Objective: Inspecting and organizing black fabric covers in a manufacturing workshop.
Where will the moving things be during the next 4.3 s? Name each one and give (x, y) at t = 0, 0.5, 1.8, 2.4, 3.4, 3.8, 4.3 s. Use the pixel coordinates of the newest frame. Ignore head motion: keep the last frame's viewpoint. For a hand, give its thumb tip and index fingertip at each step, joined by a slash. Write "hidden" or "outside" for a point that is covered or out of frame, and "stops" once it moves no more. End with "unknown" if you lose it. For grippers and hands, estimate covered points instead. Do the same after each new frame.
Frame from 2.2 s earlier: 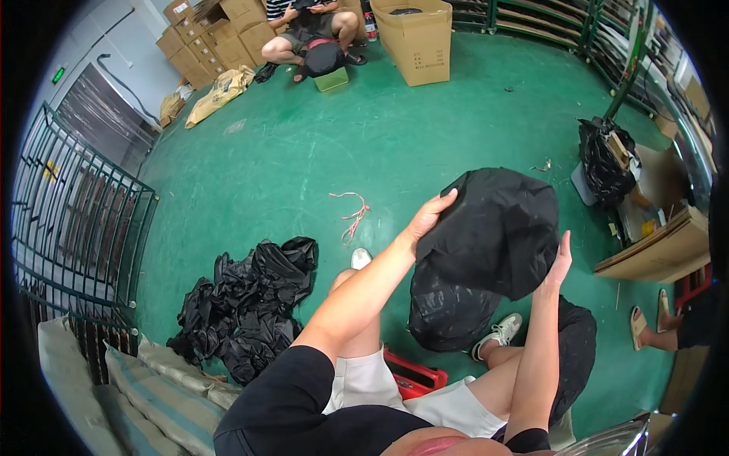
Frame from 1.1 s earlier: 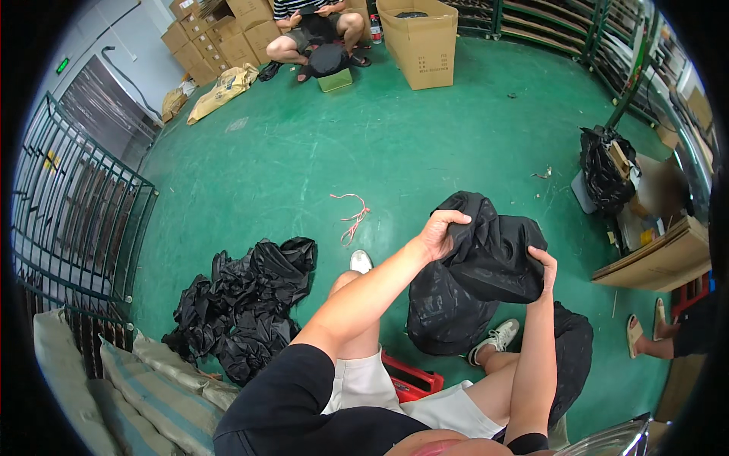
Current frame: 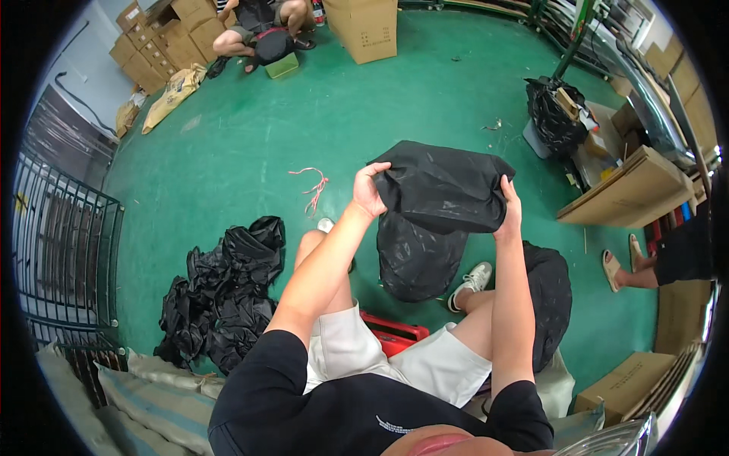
black fabric cover: (442, 186) (450, 183) (448, 188) (428, 227) (417, 234) (423, 234) (423, 234)
left hand: (383, 160)/(407, 158) (412, 164)/(427, 162) (409, 182)/(412, 188) (395, 239)/(393, 245) (399, 271)/(399, 277) (415, 309)/(414, 311) (398, 346)/(399, 342)
right hand: (507, 174)/(494, 165) (489, 177)/(483, 174) (476, 206)/(472, 214) (451, 257)/(447, 261) (490, 230)/(489, 233) (507, 259)/(506, 263) (514, 249)/(511, 252)

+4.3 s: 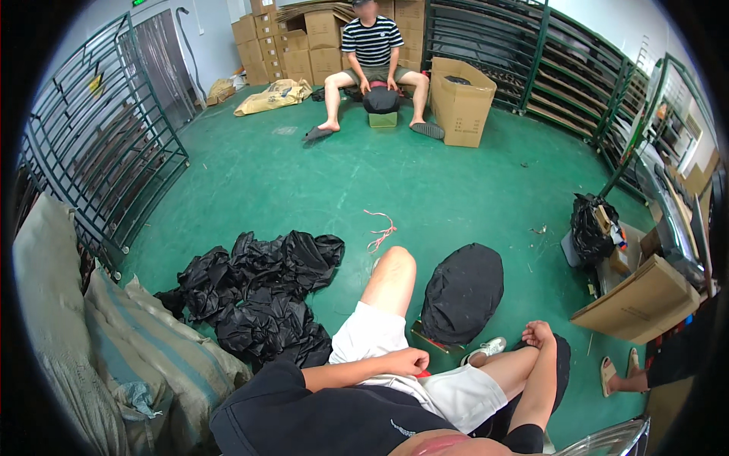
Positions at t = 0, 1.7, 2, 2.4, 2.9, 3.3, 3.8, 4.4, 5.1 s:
black fabric cover: hidden hidden hidden hidden hidden (234, 331) (223, 317) (267, 153) (520, 260)
left hand: (418, 371)/(420, 369) (302, 339)/(287, 341) (292, 343)/(280, 354) (266, 358)/(267, 372) (251, 347)/(253, 354) (239, 339)/(246, 345) (205, 310)/(207, 318) (285, 155)/(282, 165) (507, 270)/(501, 269)
right hand: (529, 324)/(526, 325) (548, 337)/(549, 341) (549, 338)/(550, 341) (548, 337)/(548, 340) (533, 335)/(534, 337) (527, 336)/(529, 339) (522, 329)/(524, 332) (505, 318)/(505, 319) (529, 261)/(521, 254)

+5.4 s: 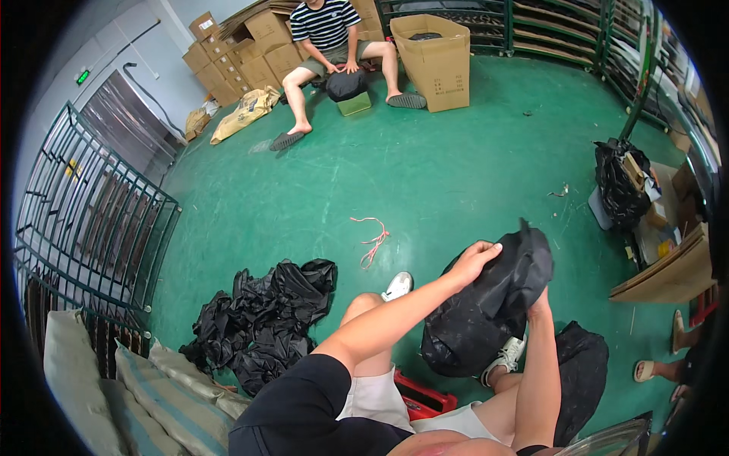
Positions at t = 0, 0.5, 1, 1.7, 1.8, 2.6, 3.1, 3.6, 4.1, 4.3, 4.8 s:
black fabric cover: (516, 271) (496, 264) (491, 270) (499, 279) (498, 274) (470, 266) (488, 258) (501, 268) (513, 287) (492, 298) (463, 330)
left hand: (495, 241)/(495, 246) (485, 245)/(491, 244) (485, 246)/(502, 250) (498, 271)/(508, 266) (499, 270)/(507, 268) (469, 241)/(483, 242) (457, 220)/(467, 222) (487, 267)/(494, 231) (503, 275)/(515, 266) (474, 288)/(479, 284) (438, 302)/(449, 311)
right hand: (529, 262)/(523, 254) (509, 269)/(504, 262) (523, 274)/(519, 255) (526, 275)/(521, 254) (521, 275)/(515, 256) (471, 286)/(495, 255) (540, 256)/(537, 252) (509, 262)/(501, 258) (518, 294)/(513, 286) (507, 303)/(505, 296) (509, 300)/(500, 307)

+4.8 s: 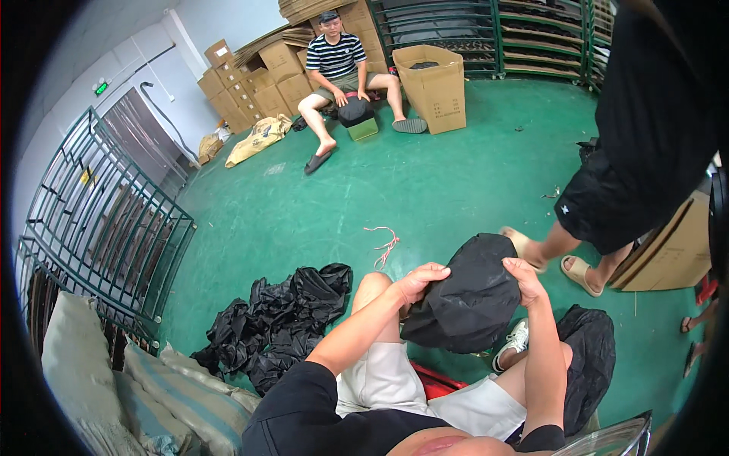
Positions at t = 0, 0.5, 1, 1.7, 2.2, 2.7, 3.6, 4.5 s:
black fabric cover: (469, 292) (482, 298) (476, 302) (471, 275) (481, 260) (490, 264) (490, 260) (482, 256)
left hand: (445, 268)/(456, 277) (482, 279)/(488, 285) (481, 276)/(488, 280) (438, 235)/(460, 234) (439, 238)/(454, 234) (448, 245)/(459, 230) (433, 232)/(462, 231) (443, 235)/(453, 234)
right hand: (505, 261)/(498, 268) (499, 265)/(492, 273) (495, 278)/(495, 279) (528, 276)/(509, 261) (526, 258)/(517, 235) (546, 252)/(541, 244) (546, 239)/(526, 236) (533, 242)/(526, 239)

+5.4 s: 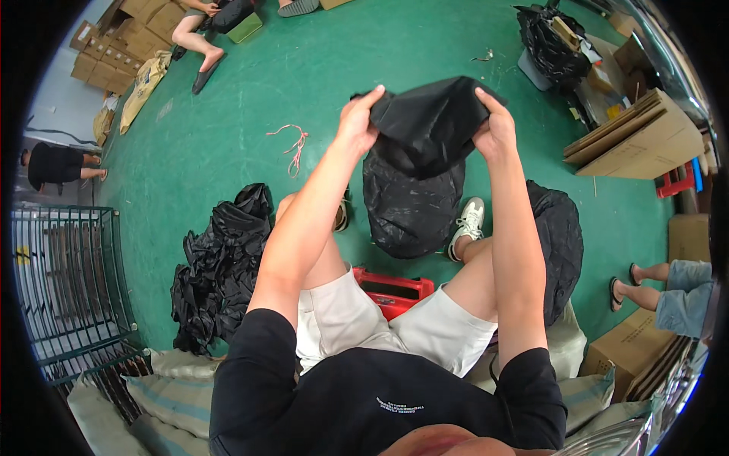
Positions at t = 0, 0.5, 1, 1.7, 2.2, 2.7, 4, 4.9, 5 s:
black fabric cover: (431, 122) (410, 122) (416, 171) (416, 169) (414, 168) (420, 129) (419, 175) (412, 183) (412, 183)
left hand: (377, 85)/(385, 93) (369, 115)/(362, 121) (386, 171)/(374, 177) (390, 187)/(379, 189) (383, 184)/(374, 190) (389, 109)/(395, 122) (400, 204)/(397, 213) (309, 290)/(315, 294) (277, 273)/(280, 278)
right hand: (479, 90)/(475, 88) (456, 130)/(459, 137) (452, 193)/(454, 199) (444, 196)/(450, 201) (446, 194)/(451, 200) (467, 121)/(459, 121) (451, 211)/(446, 215) (522, 217)/(528, 224) (523, 211)/(528, 220)

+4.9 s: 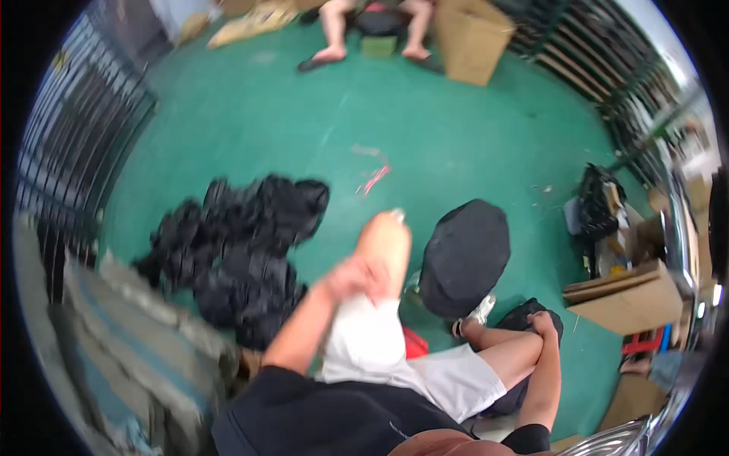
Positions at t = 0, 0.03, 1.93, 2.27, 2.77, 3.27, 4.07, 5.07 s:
black fabric cover: hidden hidden (291, 300) (246, 265) (417, 91) (509, 239) (509, 206) (526, 216)
left hand: (389, 297)/(389, 303) (357, 267)/(355, 274) (286, 317)/(290, 315) (241, 266)/(244, 266) (408, 119)/(394, 121) (528, 196)/(514, 187) (497, 152)/(495, 138) (498, 215)/(500, 226)
right hand: (525, 320)/(526, 327) (528, 315)/(528, 324) (524, 314)/(524, 318) (516, 307)/(517, 314) (528, 267)/(523, 268) (538, 234)/(535, 226) (549, 222)/(536, 211) (559, 235)/(548, 220)

